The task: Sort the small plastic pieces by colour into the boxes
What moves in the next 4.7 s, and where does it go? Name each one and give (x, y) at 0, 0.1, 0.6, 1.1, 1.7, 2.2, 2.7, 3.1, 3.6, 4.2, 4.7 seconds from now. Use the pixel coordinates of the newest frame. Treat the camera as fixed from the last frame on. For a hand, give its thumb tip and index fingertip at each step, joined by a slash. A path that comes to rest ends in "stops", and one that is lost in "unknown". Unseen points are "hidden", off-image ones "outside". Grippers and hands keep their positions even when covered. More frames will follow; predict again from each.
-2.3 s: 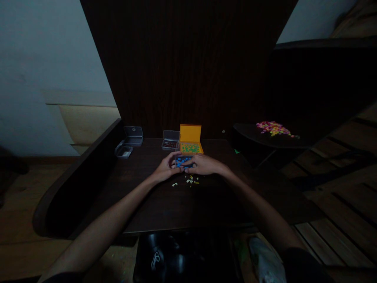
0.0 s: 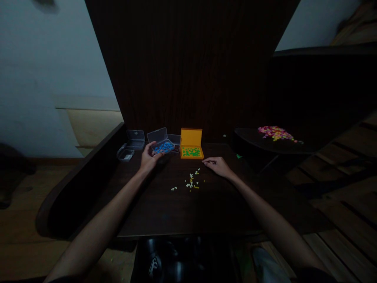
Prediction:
clear box of blue pieces: (163, 145) (161, 145) (152, 147) (155, 148) (156, 144) stops
clear box with white label: (125, 154) (125, 154) (125, 154) (125, 154) (125, 154) (125, 154) (125, 154) (127, 153) (127, 153) (128, 154) (128, 147)
left hand: (164, 153)/(157, 143) (162, 151)/(154, 143) (154, 151)/(145, 146) (156, 154)/(149, 148) (156, 152)/(151, 147) (150, 158)/(148, 150) (133, 158)/(128, 154) (131, 157)/(127, 153) (133, 159)/(129, 158) (132, 159)/(130, 159) (133, 153)/(122, 142)
right hand: (205, 163)/(202, 163) (205, 163)/(202, 163) (204, 167)/(200, 167) (204, 167)/(200, 167) (203, 168)/(200, 167) (204, 168)/(200, 167) (203, 171)/(197, 169) (201, 175)/(196, 173) stops

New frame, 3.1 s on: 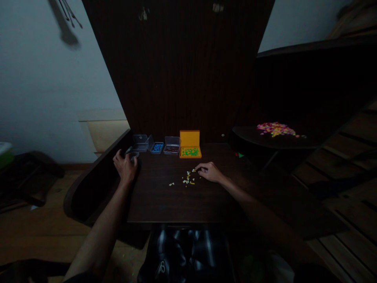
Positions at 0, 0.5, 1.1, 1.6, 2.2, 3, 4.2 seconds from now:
clear box with white label: (132, 154) (132, 154) (133, 156) (132, 149) (182, 161) (183, 164) (184, 164)
left hand: (135, 158)/(132, 154) (138, 159)/(134, 159) (137, 160)/(135, 160) (137, 154)/(127, 145) (179, 169)/(180, 152) (181, 173)/(182, 155) (181, 173)/(182, 155)
right hand: (199, 172)/(195, 171) (199, 174)/(194, 172) (199, 173)/(194, 172) (199, 174)/(193, 172) (202, 175)/(198, 174) (202, 181)/(197, 175) (200, 177)/(199, 174)

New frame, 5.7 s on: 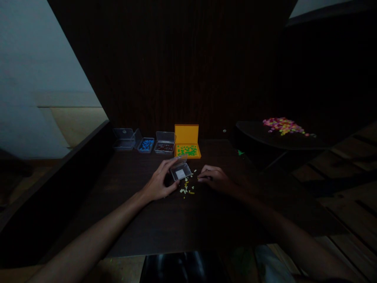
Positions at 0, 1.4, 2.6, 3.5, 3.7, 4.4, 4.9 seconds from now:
right hand: (198, 179)/(197, 180) (203, 173)/(202, 176) (186, 173)/(184, 175) (183, 176)/(179, 177) (189, 173)/(183, 174) (191, 184)/(190, 184) (191, 184)/(189, 185)

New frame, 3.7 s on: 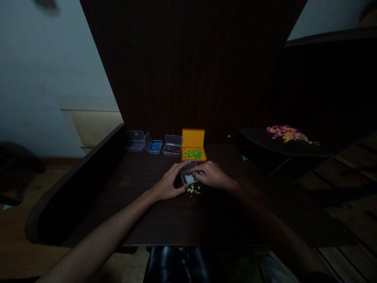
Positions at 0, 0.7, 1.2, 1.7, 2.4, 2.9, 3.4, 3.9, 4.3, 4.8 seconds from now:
clear box with white label: (189, 175) (185, 169) (185, 169) (190, 175) (186, 170) (187, 170) (190, 175) (192, 179) (192, 179) (188, 172)
left hand: (186, 186)/(190, 163) (183, 179)/(183, 158) (183, 178)/(182, 157) (188, 186)/(191, 163) (184, 179)/(183, 158) (184, 180)/(184, 158) (188, 185)/(190, 163) (190, 190)/(195, 167) (190, 190)/(195, 167) (186, 183)/(187, 161)
right hand: (196, 174)/(189, 175) (197, 185)/(195, 185) (197, 185)/(195, 186) (196, 174)/(196, 175) (203, 178)/(202, 178) (200, 179)/(199, 180) (197, 178)/(198, 178) (198, 181)/(196, 181) (197, 182)/(195, 180) (198, 190)/(197, 186)

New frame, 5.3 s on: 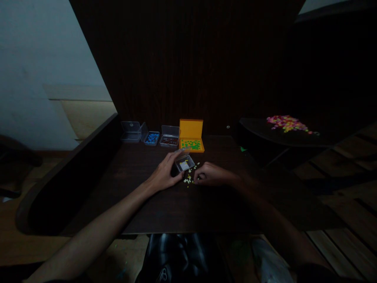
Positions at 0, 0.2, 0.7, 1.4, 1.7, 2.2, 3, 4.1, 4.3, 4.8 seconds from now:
clear box with white label: (184, 162) (184, 162) (181, 158) (175, 156) (175, 157) (178, 158) (180, 161) (180, 160) (181, 160) (188, 167)
left hand: (183, 172)/(183, 151) (182, 171)/(183, 150) (179, 168)/(178, 148) (174, 165)/(172, 146) (175, 166)/(173, 147) (176, 168)/(176, 148) (178, 170)/(179, 150) (178, 170)/(179, 149) (179, 170)/(180, 150) (187, 177)/(190, 155)
right hand: (196, 183)/(195, 184) (195, 178)/(195, 179) (193, 175)/(192, 174) (192, 177)/(189, 176) (191, 178)/(186, 175) (190, 179)/(186, 177) (188, 178)/(187, 179) (189, 177)/(187, 179) (190, 172)/(188, 174) (191, 168)/(188, 170)

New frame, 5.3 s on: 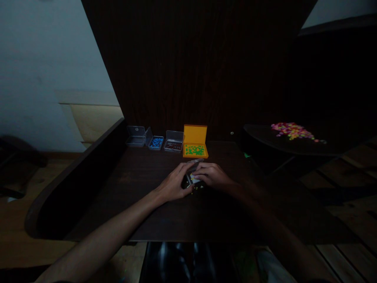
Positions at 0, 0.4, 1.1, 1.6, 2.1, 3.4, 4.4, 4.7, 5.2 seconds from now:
clear box with white label: (193, 175) (192, 170) (187, 167) (188, 167) (189, 168) (189, 169) (194, 175) (184, 164) (144, 143)
left hand: (192, 186)/(197, 163) (189, 181)/(192, 159) (185, 177)/(186, 156) (186, 177)/(187, 156) (186, 178)/(187, 156) (186, 180)/(188, 157) (190, 186)/(195, 163) (182, 173)/(182, 154) (148, 150)/(143, 142)
right hand: (195, 176)/(191, 177) (201, 183)/(201, 184) (199, 192)/(196, 192) (194, 194)/(193, 193) (193, 196)/(192, 194) (194, 190)/(193, 190) (197, 171)/(197, 174) (202, 162)/(203, 172) (203, 162)/(207, 172)

